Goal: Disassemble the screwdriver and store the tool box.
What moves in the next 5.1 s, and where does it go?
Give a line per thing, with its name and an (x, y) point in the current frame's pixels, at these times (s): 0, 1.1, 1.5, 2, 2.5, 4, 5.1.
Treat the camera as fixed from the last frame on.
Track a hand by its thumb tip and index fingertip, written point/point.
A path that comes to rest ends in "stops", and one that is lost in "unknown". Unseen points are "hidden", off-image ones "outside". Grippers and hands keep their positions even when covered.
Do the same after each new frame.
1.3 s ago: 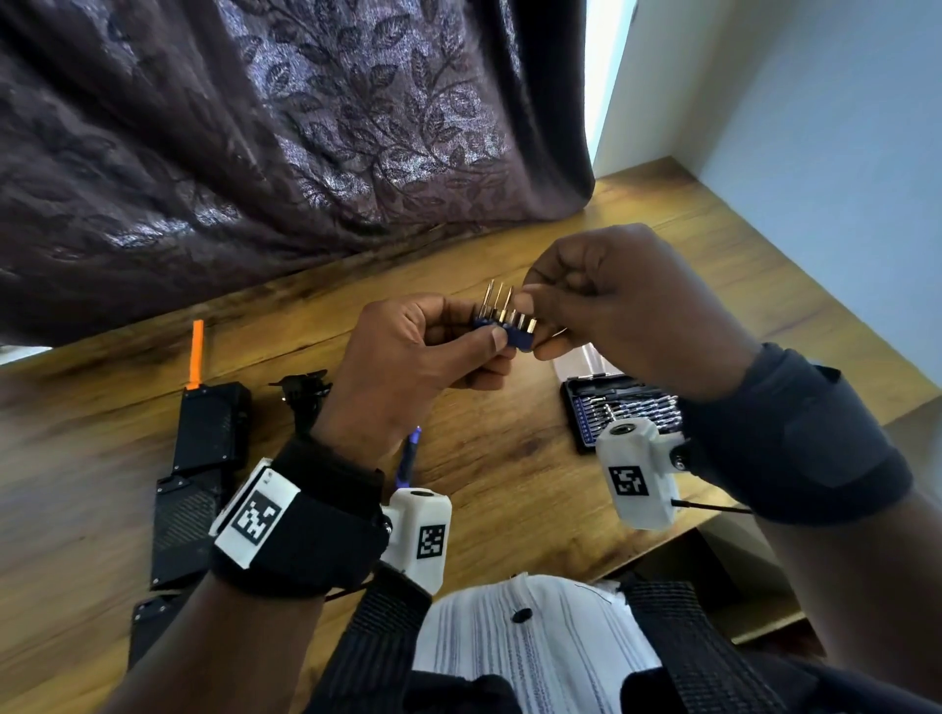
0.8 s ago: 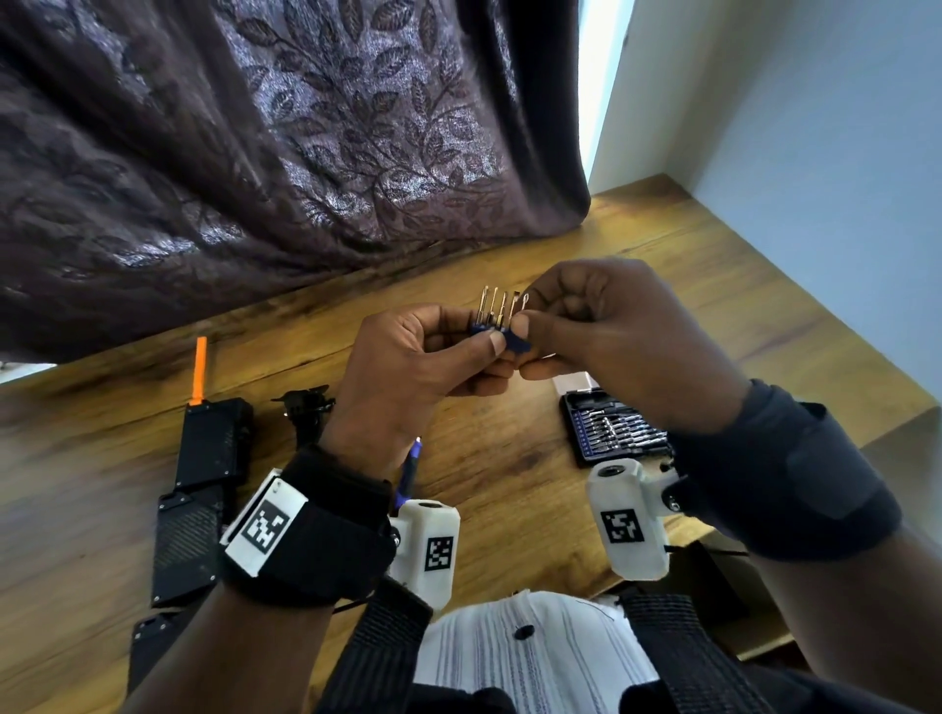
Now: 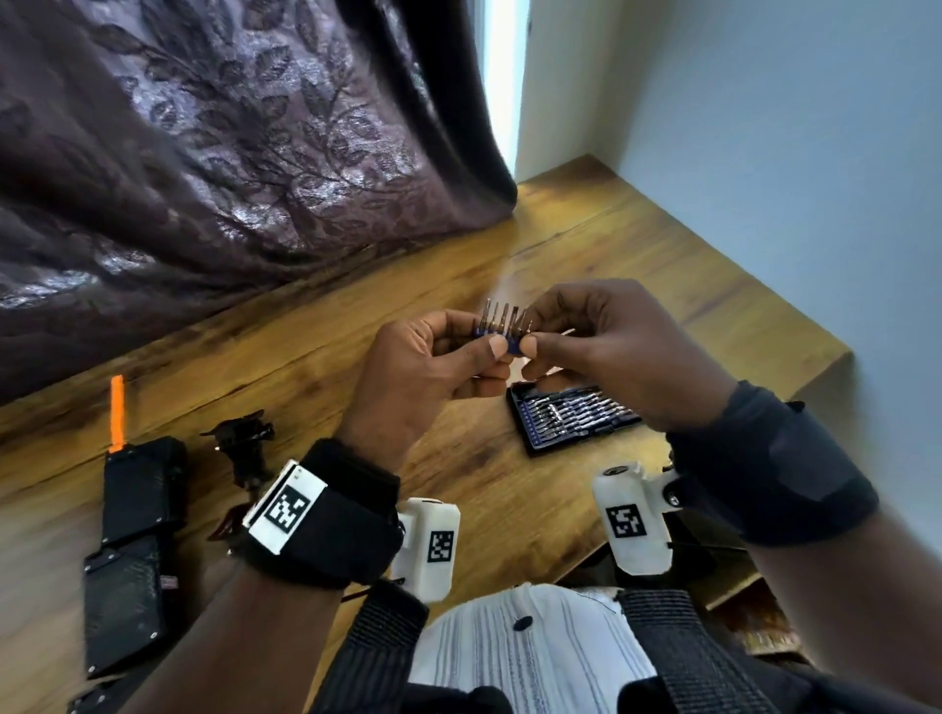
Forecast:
blue bit holder with metal bits: (505, 337) (653, 366) (645, 380) (642, 394) (641, 395) hidden hidden
blue and black screwdriver handle: (360, 477) (360, 477) (360, 477) (360, 477) (360, 477) (367, 451) (557, 380)
left hand: (499, 342)/(494, 336) (636, 359)/(630, 337) (559, 459)/(553, 360) (548, 456)/(549, 351) (549, 456)/(547, 347) (368, 454)/(361, 458) (499, 403)/(490, 382)
right hand: (526, 345)/(526, 338) (669, 352)/(671, 354) (665, 377)/(668, 382) (646, 380)/(658, 390) (649, 374)/(654, 383) (461, 444)/(461, 449) (582, 376)/(569, 375)

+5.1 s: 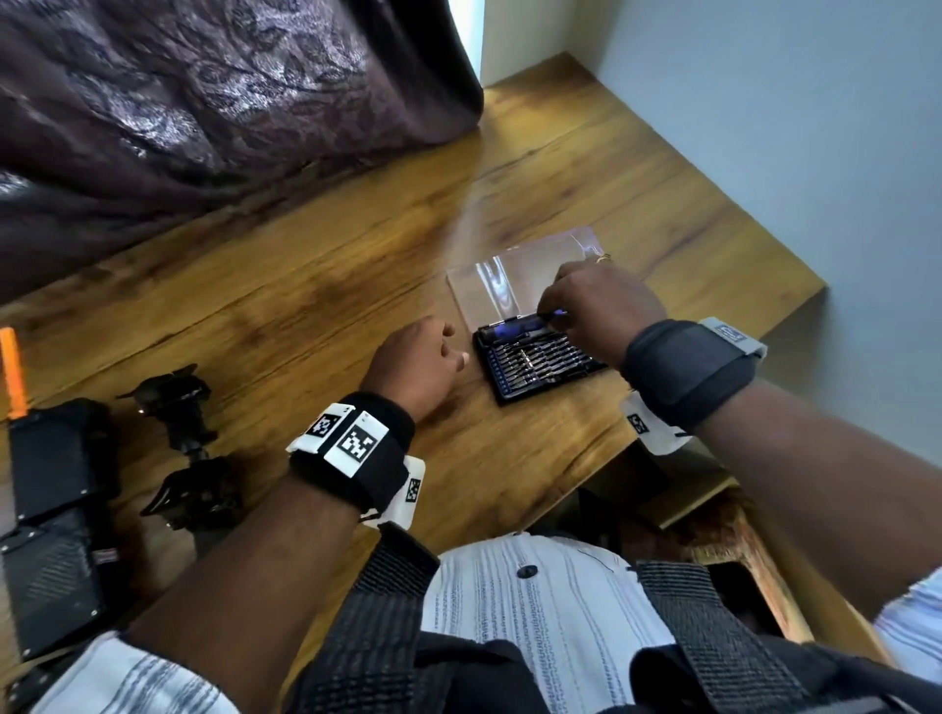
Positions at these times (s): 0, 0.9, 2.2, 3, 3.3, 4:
blue and black screwdriver handle: (527, 324) (533, 322) (537, 300) hidden hidden hidden
black tool case with clear lid: (548, 350) (548, 350) (550, 323) (552, 324) (556, 318) (706, 215)
left hand: (464, 350)/(454, 327) (494, 327)/(469, 342) (484, 295)/(493, 272) (507, 377)/(511, 344) (508, 369)/(514, 336) (574, 322)/(572, 275)
right hand: (554, 319)/(540, 317) (582, 304)/(553, 306) (604, 326)/(623, 324) (603, 349)/(582, 312) (592, 351)/(578, 304) (715, 245)/(710, 215)

